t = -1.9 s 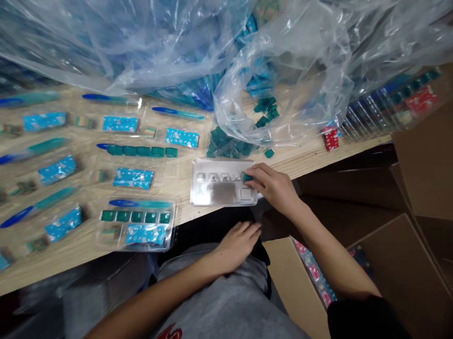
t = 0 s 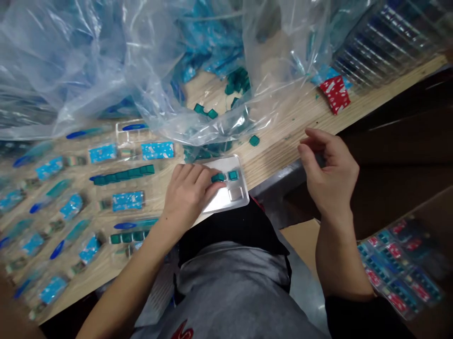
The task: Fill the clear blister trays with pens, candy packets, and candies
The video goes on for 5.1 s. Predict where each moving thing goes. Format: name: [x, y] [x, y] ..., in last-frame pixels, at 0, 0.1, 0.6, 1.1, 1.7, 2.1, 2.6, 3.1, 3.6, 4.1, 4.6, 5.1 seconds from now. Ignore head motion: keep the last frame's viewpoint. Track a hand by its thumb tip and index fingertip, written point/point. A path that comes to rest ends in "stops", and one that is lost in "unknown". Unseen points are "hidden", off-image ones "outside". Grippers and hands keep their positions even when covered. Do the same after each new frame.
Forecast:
green square candy: hidden hidden hidden [211, 90] [209, 184] [225, 202] [185, 228] [200, 234] [206, 180] [184, 184] stops
green square candy: hidden hidden hidden hidden [236, 171] [229, 192] [231, 205] [222, 232] [212, 218] [200, 204] [196, 225] [188, 242]
left hand: [227, 185]/[218, 175] [226, 185]/[220, 176] [222, 185]/[222, 167] [150, 218]/[162, 204] [202, 192]/[207, 166] [215, 215]/[223, 209] [181, 233]/[182, 238] [200, 234]/[204, 238] [183, 226]/[190, 216] [158, 226]/[154, 216] [165, 241]/[163, 244] [155, 249]/[161, 254]
right hand: [300, 144]/[299, 131] [303, 142]/[302, 128] [188, 84]/[187, 97] [187, 92]/[197, 89] unknown

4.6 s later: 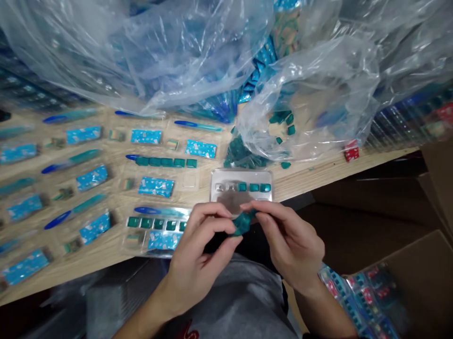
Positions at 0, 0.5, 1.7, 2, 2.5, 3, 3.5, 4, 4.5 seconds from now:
green square candy: [243, 222] [231, 236] [236, 185] [235, 185] [229, 188] stops
green square candy: hidden hidden hidden hidden hidden hidden [303, 116] [290, 147] [236, 210]
left hand: [232, 228]/[236, 230] [227, 233]/[219, 241] [274, 246]/[272, 242] [258, 248]/[263, 245] [237, 221]/[252, 216] [283, 136]/[285, 133] [287, 122]/[293, 121] [290, 158]/[288, 159] [228, 213]/[233, 221]
right hand: [257, 209]/[250, 199] [226, 250]/[215, 231] [242, 188]/[230, 178] [231, 189]/[221, 179] [278, 198]/[274, 195] [306, 170]/[299, 163] [331, 180]/[320, 175] [289, 133]/[260, 129] [233, 215]/[226, 202]

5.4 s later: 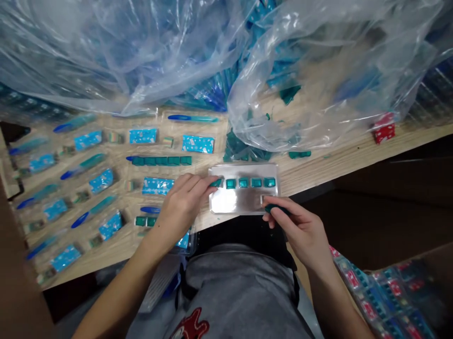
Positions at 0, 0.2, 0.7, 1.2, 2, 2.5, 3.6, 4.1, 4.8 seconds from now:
clear blister tray: [243, 189] [243, 189] [243, 189] [247, 190] [260, 210] [155, 176] stops
green square candy: [270, 183] [270, 183] [270, 183] [270, 180] [290, 207] [186, 158] [183, 161] stops
green square candy: [256, 183] [256, 183] [256, 183] [257, 182] [273, 202] [171, 159] [168, 162] stops
green square candy: [243, 184] [243, 184] [243, 184] [244, 183] [256, 197] [155, 160] stops
green square candy: [231, 184] [231, 184] [231, 184] [231, 183] [240, 191] [141, 161] stops
green square candy: [217, 183] [219, 185] [218, 185] [218, 183] [226, 187] [126, 160] [124, 164] stops
green square candy: [273, 209] [276, 206] [305, 210] [293, 222] [277, 214] [265, 208] [305, 208] [277, 235] [274, 185]
left hand: [216, 191]/[219, 180] [219, 191]/[221, 181] [238, 212]/[240, 211] [239, 212]/[234, 215] [245, 238]/[251, 238] [155, 190]/[154, 188] [245, 215]/[259, 212] [265, 236]/[275, 226] [250, 190]/[253, 182]
right hand: [270, 208]/[264, 199] [273, 206]/[268, 198] [304, 202]/[299, 205] [277, 216]/[280, 195] [279, 236]/[280, 228] [255, 211]/[257, 191] [299, 213]/[302, 180] [278, 239]/[268, 220] [277, 191]/[268, 183]

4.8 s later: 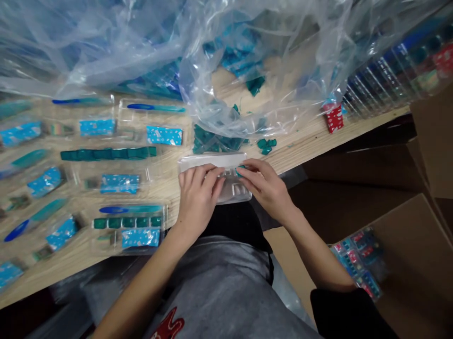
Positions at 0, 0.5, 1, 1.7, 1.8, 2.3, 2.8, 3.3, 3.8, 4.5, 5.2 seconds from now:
green square candy: hidden hidden [218, 99] [191, 182] [179, 188] [192, 204] [267, 200] [226, 206] [222, 192] [227, 171] [227, 171]
green square candy: hidden hidden hidden [212, 187] [202, 187] [217, 205] [273, 210] [242, 218] [241, 206] [240, 192] [226, 200]
left hand: [221, 178]/[223, 170] [210, 166]/[214, 155] [211, 158]/[215, 149] [192, 192]/[190, 170] [183, 195]/[178, 179] [193, 203]/[199, 195] [257, 179]/[269, 176] [219, 209]/[222, 201] [216, 191]/[220, 184] [226, 187]/[236, 178] [221, 199]/[223, 192]
right hand: [245, 176]/[236, 169] [246, 111]/[230, 109] [205, 87]/[215, 99] unknown

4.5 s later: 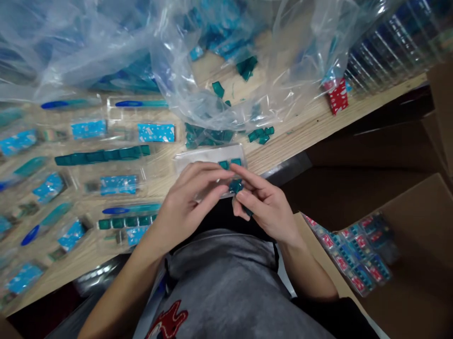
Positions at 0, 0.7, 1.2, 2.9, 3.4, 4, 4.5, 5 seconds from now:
green square candy: [236, 186] [221, 196] [260, 179] [216, 185] [210, 168] stops
green square candy: hidden hidden hidden hidden hidden [217, 67] [186, 162] [180, 175]
green square candy: hidden hidden hidden hidden hidden [225, 63] [214, 126] [237, 169]
left hand: [221, 182]/[231, 172] [216, 195]/[216, 188] [244, 166]/[256, 158] [208, 188]/[217, 174] [207, 174]/[215, 165] [192, 168]/[201, 151] [181, 179]/[182, 157] [178, 180]/[175, 165]
right hand: [237, 193]/[228, 166] [233, 192]/[228, 190] [261, 178]/[254, 163] [225, 190]/[219, 174] [237, 109]/[230, 96] [227, 74]/[215, 68] [192, 159]/[188, 139] [225, 178]/[235, 164]

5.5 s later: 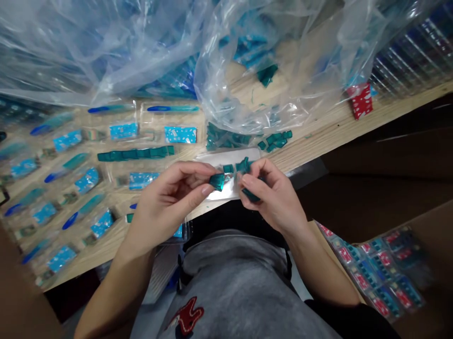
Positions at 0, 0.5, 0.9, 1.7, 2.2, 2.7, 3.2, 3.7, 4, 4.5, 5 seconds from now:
green square candy: [217, 182] [214, 186] [216, 194] [218, 170] [224, 171] [220, 171] stops
green square candy: [243, 166] [239, 156] [239, 156] [239, 156] [239, 156] [223, 167] [204, 178] [208, 173] stops
left hand: [214, 185]/[215, 174] [215, 184]/[214, 180] [212, 193]/[213, 190] [218, 177]/[224, 170] [222, 175]/[224, 169] [215, 174]/[217, 164] [204, 178]/[206, 171] [202, 171]/[210, 169] [227, 196]/[231, 195] [232, 198]/[229, 203] [232, 194]/[235, 197]
right hand: [237, 176]/[256, 180] [237, 173]/[235, 179] [232, 181]/[224, 187] [285, 146]/[280, 139] [272, 150]/[267, 148] [222, 167]/[229, 169] [222, 164]/[224, 165] [265, 168]/[263, 167] [267, 181]/[267, 172] [258, 198]/[263, 174] [256, 196]/[265, 173]

